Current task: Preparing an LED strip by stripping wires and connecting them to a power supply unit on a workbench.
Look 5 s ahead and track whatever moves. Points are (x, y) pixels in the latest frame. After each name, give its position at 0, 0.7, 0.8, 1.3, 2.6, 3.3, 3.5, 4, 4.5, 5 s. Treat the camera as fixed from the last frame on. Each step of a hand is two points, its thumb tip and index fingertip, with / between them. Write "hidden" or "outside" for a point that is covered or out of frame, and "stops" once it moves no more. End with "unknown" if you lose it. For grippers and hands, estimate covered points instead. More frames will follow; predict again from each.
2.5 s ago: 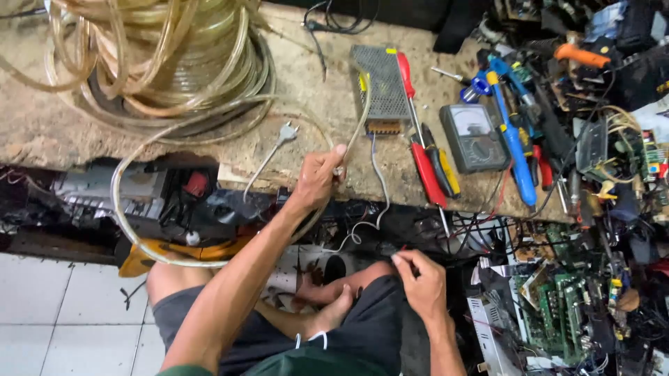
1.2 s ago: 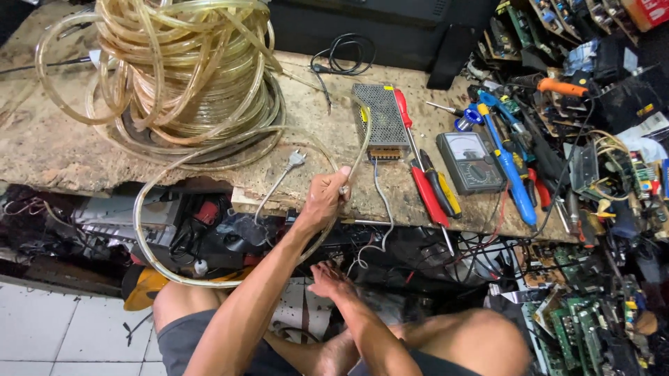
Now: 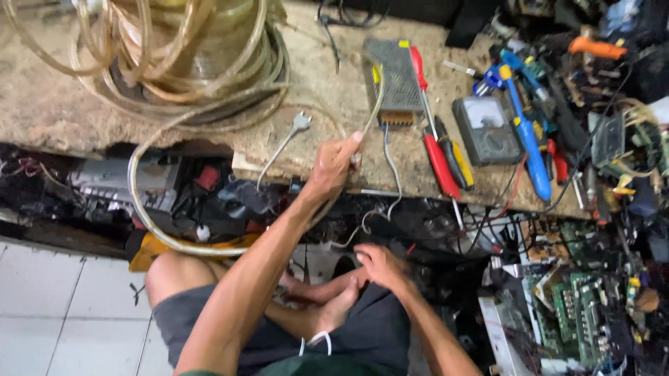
right hand: (358, 255)/(354, 249) (368, 272)/(365, 265) (370, 275)/(366, 270) (367, 274)/(362, 268) (367, 277)/(359, 272) (364, 277)/(356, 276) (363, 276)/(356, 276) (366, 274)/(361, 269) (303, 270)/(307, 266) (342, 255)/(351, 245)

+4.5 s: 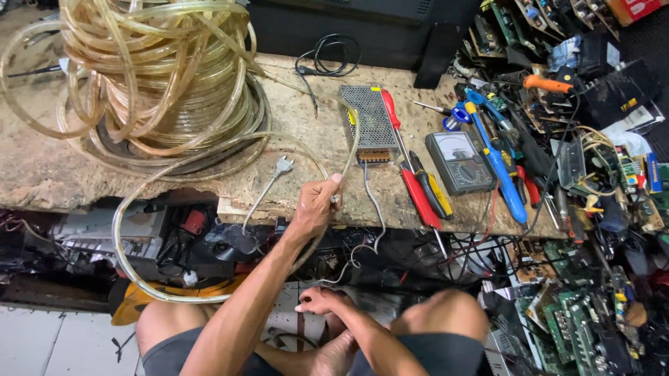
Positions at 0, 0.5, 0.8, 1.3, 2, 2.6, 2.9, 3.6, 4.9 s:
yellow and black pliers: (426, 185) (426, 185) (426, 185) (426, 185) (426, 185) (426, 185) (426, 185) (426, 185) (363, 213)
left hand: (337, 177)/(336, 206) (338, 179)/(338, 205) (339, 178)/(339, 204) (339, 178)/(341, 206) (342, 176)/(340, 208) (345, 175)/(343, 208) (345, 175)/(343, 212) (354, 172)/(348, 207) (345, 170)/(334, 195)
right hand: (296, 309)/(300, 304) (335, 289)/(344, 279) (366, 277)/(360, 271) (352, 341)/(342, 347) (407, 109)/(403, 88) (423, 190)/(431, 182) (426, 209)/(434, 196) (326, 240)/(335, 247) (351, 236)/(365, 222)

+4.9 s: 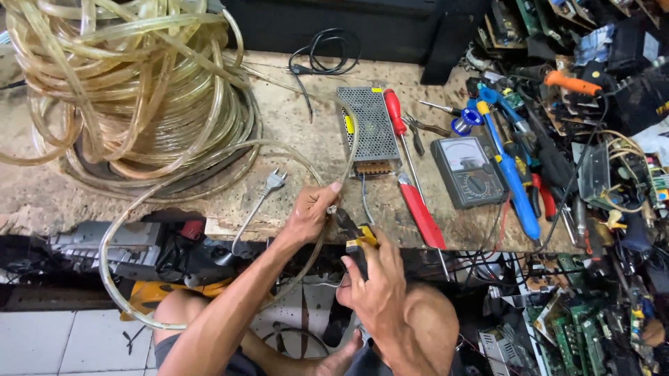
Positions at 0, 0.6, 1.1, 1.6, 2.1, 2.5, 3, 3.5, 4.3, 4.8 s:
clear yellowish LED rope strip: (332, 205) (336, 208) (331, 214) (337, 213) (340, 221) (326, 226) (333, 222) (329, 225) (319, 222) (320, 218)
yellow and black pliers: (356, 237) (353, 242) (349, 259) (354, 256) (366, 253) (347, 275) (353, 261) (357, 247) (347, 259) (340, 253)
left hand: (338, 188)/(326, 214) (339, 193)/(328, 219) (323, 222)/(334, 231) (336, 224)/(340, 217) (354, 241)/(346, 233) (353, 254)/(326, 249) (332, 235)/(337, 225) (332, 239)/(342, 225) (342, 251)/(308, 243) (336, 240)/(313, 235)
right hand: (345, 260)/(360, 243) (342, 260)/(352, 252) (339, 278)/(340, 285) (343, 272)/(343, 275) (358, 264)/(362, 255) (351, 292)/(344, 299) (339, 273)/(339, 260) (344, 261)/(360, 241) (334, 271)/(336, 269) (327, 265)/(328, 266)

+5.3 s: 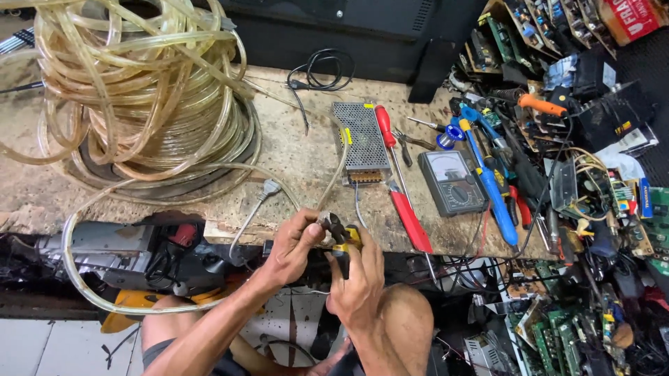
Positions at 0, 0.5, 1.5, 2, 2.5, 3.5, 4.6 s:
clear yellowish LED rope strip: (319, 217) (318, 223) (322, 226) (319, 222) (318, 240) (320, 234) (308, 238)
yellow and black pliers: (344, 241) (350, 239) (342, 252) (349, 248) (348, 215) (342, 214) (329, 221)
left hand: (317, 227)/(325, 231) (317, 233)/(314, 249) (323, 237)/(325, 233) (316, 231)/(323, 232) (316, 245)/(329, 250) (312, 237)/(317, 245) (296, 220)/(308, 248)
right hand: (328, 255)/(344, 239) (350, 250)/(356, 238) (330, 265)/(327, 258) (333, 260)/(335, 243) (329, 233)/(327, 232) (323, 231)/(322, 229) (313, 243)/(312, 239)

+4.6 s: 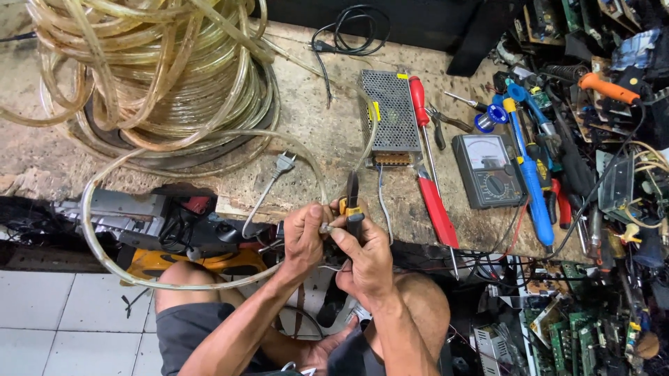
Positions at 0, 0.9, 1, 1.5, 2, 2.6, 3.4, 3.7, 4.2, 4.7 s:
clear yellowish LED rope strip: (326, 225) (329, 228) (331, 229) (333, 229) (342, 233) (332, 229) stops
yellow and black pliers: (351, 209) (356, 213) (359, 213) (360, 212) (372, 215) (361, 223) (359, 214) (364, 218) (360, 215) (360, 258)
left hand: (314, 203)/(325, 233) (324, 233)/(327, 223) (326, 235)/(328, 226) (324, 366)/(379, 375) (313, 208)/(318, 197) (326, 160)/(351, 166) (327, 160)/(344, 174) (332, 158)/(348, 172) stops
right hand: (332, 233)/(331, 227) (338, 231)/(337, 232) (341, 231)/(339, 231) (343, 229)/(339, 236) (353, 231)/(350, 234) (338, 239)/(341, 241) (339, 227)/(340, 234) (344, 230)/(344, 231) (339, 231)/(347, 233) (346, 275)/(355, 260)

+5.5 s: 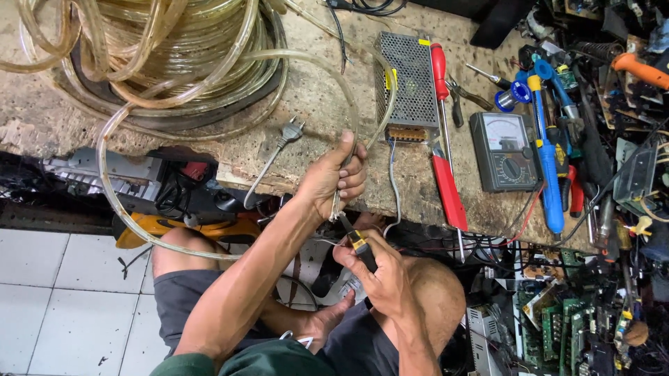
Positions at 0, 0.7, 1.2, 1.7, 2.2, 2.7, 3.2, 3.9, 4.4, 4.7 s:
clear yellowish LED rope strip: (336, 209) (327, 206) (321, 206) (321, 205) (328, 198) (330, 201) (328, 203) (324, 204) (330, 209) (331, 212)
yellow and black pliers: (356, 240) (341, 248) (333, 248) (333, 248) (342, 242) (353, 233) (349, 238) (344, 243) (357, 236) (367, 235)
left hand: (348, 131)/(362, 155) (336, 224)/(324, 192) (321, 220)/(314, 193) (319, 220)/(317, 195) (319, 218)/(327, 194) (324, 219)/(329, 196) (318, 215)/(318, 185) (313, 142)/(329, 153) (318, 142)/(335, 157) (320, 145)/(339, 157)
right hand: (347, 252)/(345, 245) (333, 256)/(329, 264) (325, 257)/(324, 267) (326, 259)/(321, 255) (326, 258)/(328, 261) (354, 262)/(355, 233) (334, 247)/(343, 249) (328, 256)/(340, 263) (358, 259)/(359, 242) (367, 245)/(379, 246)

